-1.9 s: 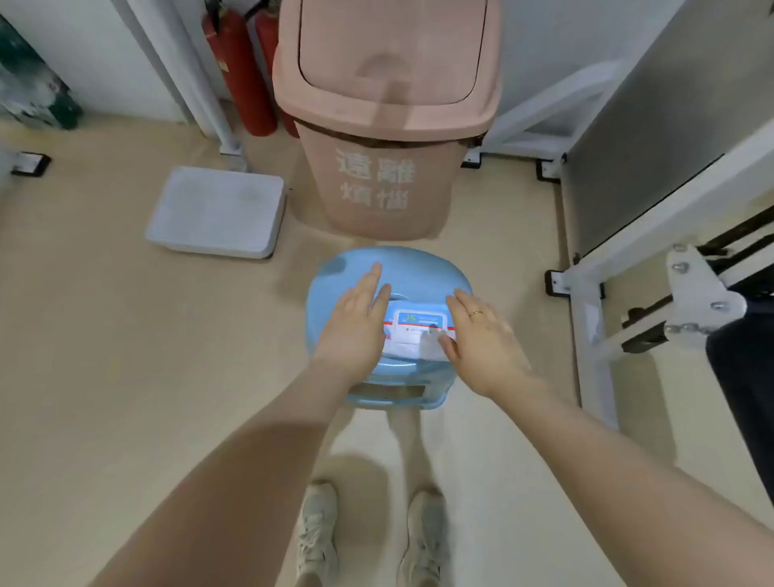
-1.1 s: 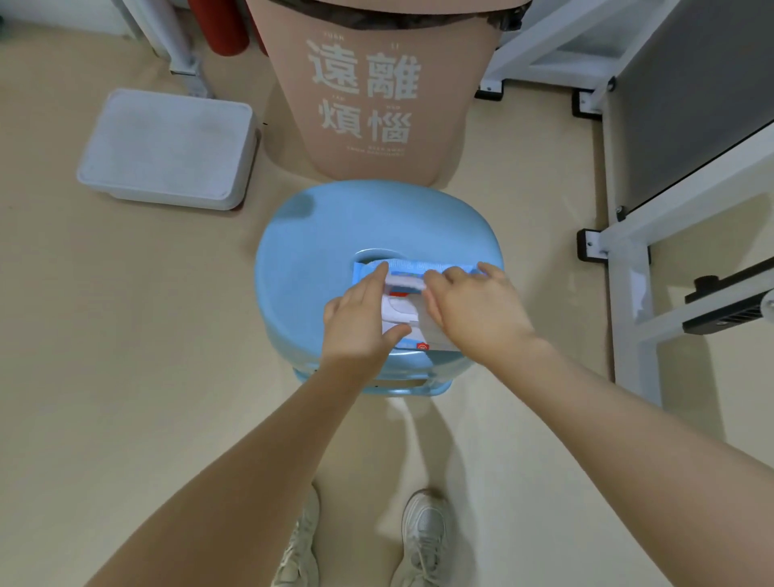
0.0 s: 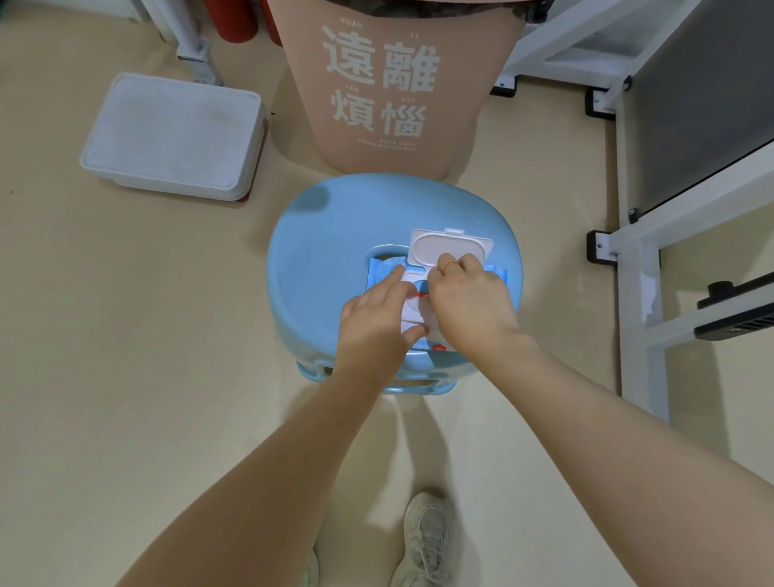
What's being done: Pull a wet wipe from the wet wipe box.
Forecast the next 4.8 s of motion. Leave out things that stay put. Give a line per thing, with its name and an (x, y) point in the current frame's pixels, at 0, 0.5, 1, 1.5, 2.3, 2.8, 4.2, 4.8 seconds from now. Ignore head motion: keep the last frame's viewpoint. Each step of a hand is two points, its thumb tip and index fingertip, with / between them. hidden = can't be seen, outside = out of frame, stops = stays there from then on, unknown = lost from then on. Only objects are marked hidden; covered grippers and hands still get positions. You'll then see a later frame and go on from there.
blue and white wet wipe pack: (433, 305) (432, 308) (433, 307) (431, 307) (425, 307) (415, 307) stops
white wet wipe: hidden hidden hidden (430, 292) (424, 296) (416, 289) (445, 310) (435, 329)
left hand: (422, 329)/(410, 296) (421, 349)/(415, 313) (420, 342)/(410, 304) (426, 308)/(387, 267) (394, 313)/(395, 277) (389, 313)/(393, 276) (416, 308)/(412, 298) (420, 320)/(421, 327)
right hand: (444, 287)/(440, 272) (453, 291)/(447, 293) (446, 291)/(444, 298) (450, 285)/(441, 279) (442, 282)/(440, 292) (436, 268)/(427, 280) (468, 323)/(482, 323) (430, 326)/(421, 304)

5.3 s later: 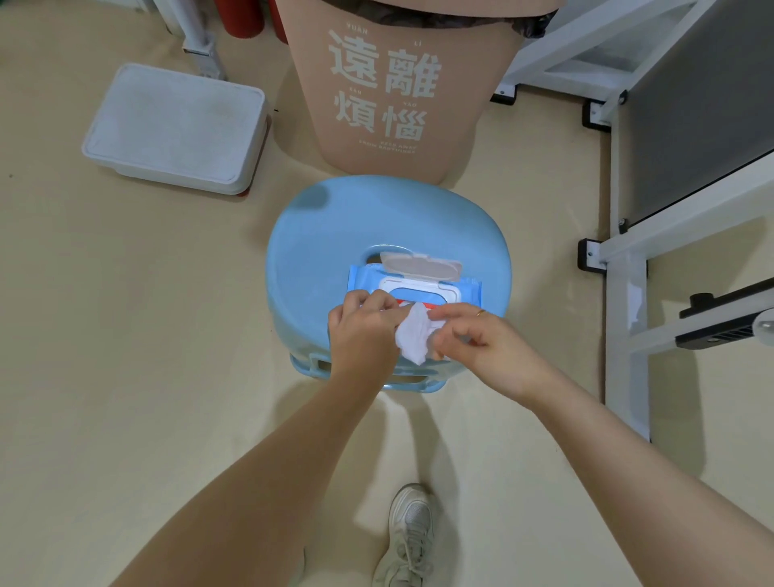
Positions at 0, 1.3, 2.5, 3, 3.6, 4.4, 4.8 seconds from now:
blue and white wet wipe pack: (415, 303) (412, 317) (415, 317) (417, 318) (417, 319) (418, 315) (425, 311)
white wet wipe: (416, 333) (407, 312) (424, 296) (434, 292) (433, 313) (450, 303) (539, 288)
left hand: (406, 323)/(410, 327) (392, 315)/(405, 306) (400, 301)/(403, 306) (392, 303)/(393, 305) (390, 305)/(391, 306) (399, 324)/(413, 318) (408, 296)/(412, 289)
right hand: (432, 338)/(428, 356) (438, 298)/(436, 310) (445, 296)/(444, 306) (466, 295)/(465, 299) (465, 303)/(457, 301) (479, 273)/(465, 277) (588, 251)/(573, 255)

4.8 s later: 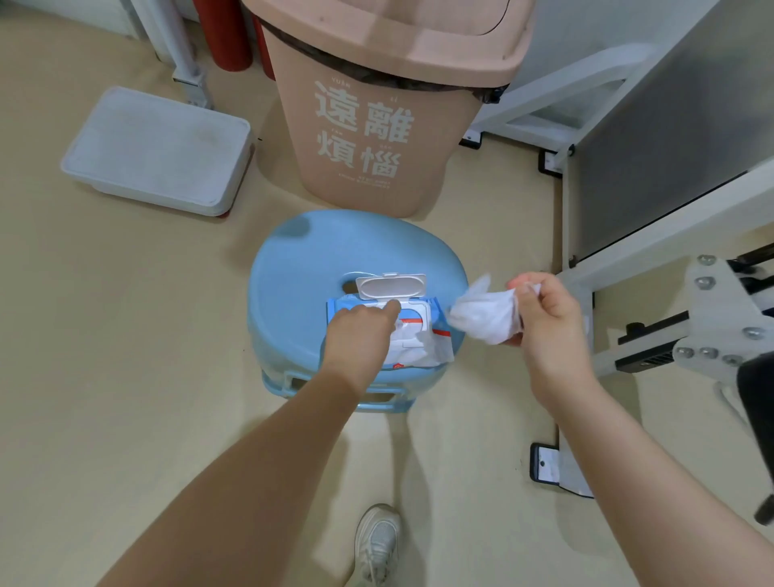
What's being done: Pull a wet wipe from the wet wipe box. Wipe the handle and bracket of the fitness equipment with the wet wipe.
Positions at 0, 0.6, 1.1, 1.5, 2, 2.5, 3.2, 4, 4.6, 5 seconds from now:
blue and white wet wipe pack: (394, 332) (396, 326) (392, 316) stops
white wet wipe: (486, 313) (479, 312) (586, 338) hidden hidden hidden hidden hidden hidden hidden
left hand: (379, 318)/(382, 312) (411, 334)/(402, 314) (619, 281)/(606, 297) unknown
right hand: (524, 285)/(510, 288) (517, 300)/(513, 303) (586, 329)/(631, 287) unknown

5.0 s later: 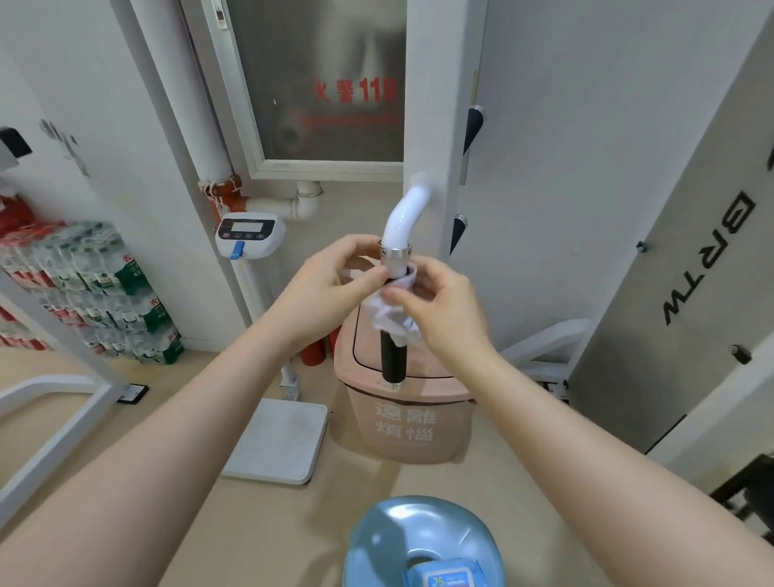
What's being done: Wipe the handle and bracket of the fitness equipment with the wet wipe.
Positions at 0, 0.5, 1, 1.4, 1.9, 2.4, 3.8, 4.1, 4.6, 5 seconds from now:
white wet wipe: (392, 305) (381, 365) (394, 401) (417, 317) (386, 331) (411, 382) (420, 284) (412, 302) (400, 374) (403, 297)
left hand: (385, 270)/(392, 245) (385, 274)/(388, 241) (392, 277)/(393, 241) (389, 274)/(397, 251) (345, 285)/(352, 267) (361, 287)/(369, 272) (407, 289)/(397, 261) (395, 290)/(394, 263) (393, 285)/(386, 259) (389, 284)/(385, 258)
right hand: (384, 294)/(385, 272) (376, 342)/(375, 324) (385, 379)/(382, 361) (419, 317)/(403, 320) (414, 310)/(402, 301) (447, 352)/(438, 339) (422, 292)/(392, 281) (412, 288)/(394, 283) (413, 384)/(409, 387) (404, 300)/(397, 291)

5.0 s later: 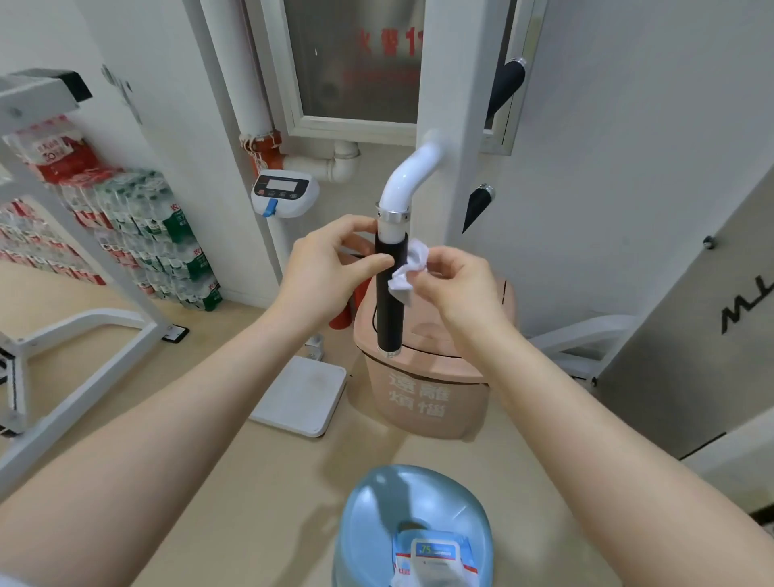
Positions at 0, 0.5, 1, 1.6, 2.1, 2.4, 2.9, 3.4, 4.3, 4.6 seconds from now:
white wet wipe: (408, 270) (414, 297) (373, 256) (393, 305) (425, 277) (418, 292) (431, 305) (484, 314) (462, 199) (458, 198)
left hand: (392, 253)/(390, 226) (401, 259)/(401, 228) (354, 278)/(382, 263) (351, 278)/(383, 255) (397, 278)/(392, 231) (400, 278)/(391, 234) (415, 301)/(410, 271) (432, 304)/(420, 239) (444, 214)/(463, 156) (447, 218)/(459, 157)
right hand: (409, 273)/(401, 262) (416, 292)/(388, 285) (399, 265)/(385, 266) (412, 311)/(404, 318) (415, 283)/(393, 283) (413, 301)/(385, 292) (428, 318)/(403, 299) (491, 324)/(478, 312) (475, 225)/(449, 232) (478, 218)/(449, 214)

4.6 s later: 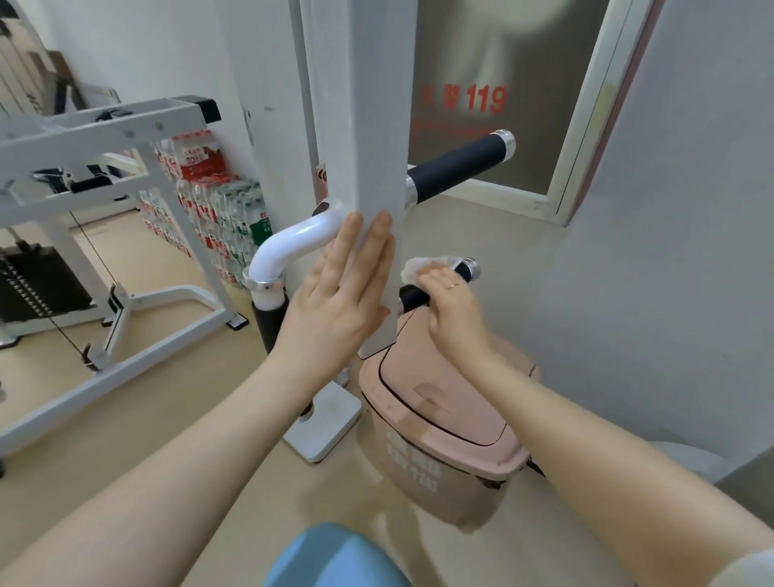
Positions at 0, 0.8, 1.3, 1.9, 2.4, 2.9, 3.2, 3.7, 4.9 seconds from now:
white wet wipe: (423, 267) (425, 285) (459, 284) (433, 272) (454, 272) (440, 301) (411, 312) (479, 275) (461, 144)
left hand: (373, 290)/(381, 230) (352, 289)/(365, 236) (364, 289)/(387, 244) (372, 301)/(400, 253) (369, 306)/(405, 260) (371, 313)/(398, 270) (368, 316)/(386, 273) (390, 232)/(417, 186) (362, 192)/(343, 108)
right hand: (437, 295)/(414, 282) (421, 284)/(418, 280) (448, 292)/(436, 282) (437, 284)/(429, 297) (462, 271)/(454, 279) (425, 302)/(426, 302) (401, 315)/(391, 314) (486, 276)/(475, 274) (489, 181)/(459, 147)

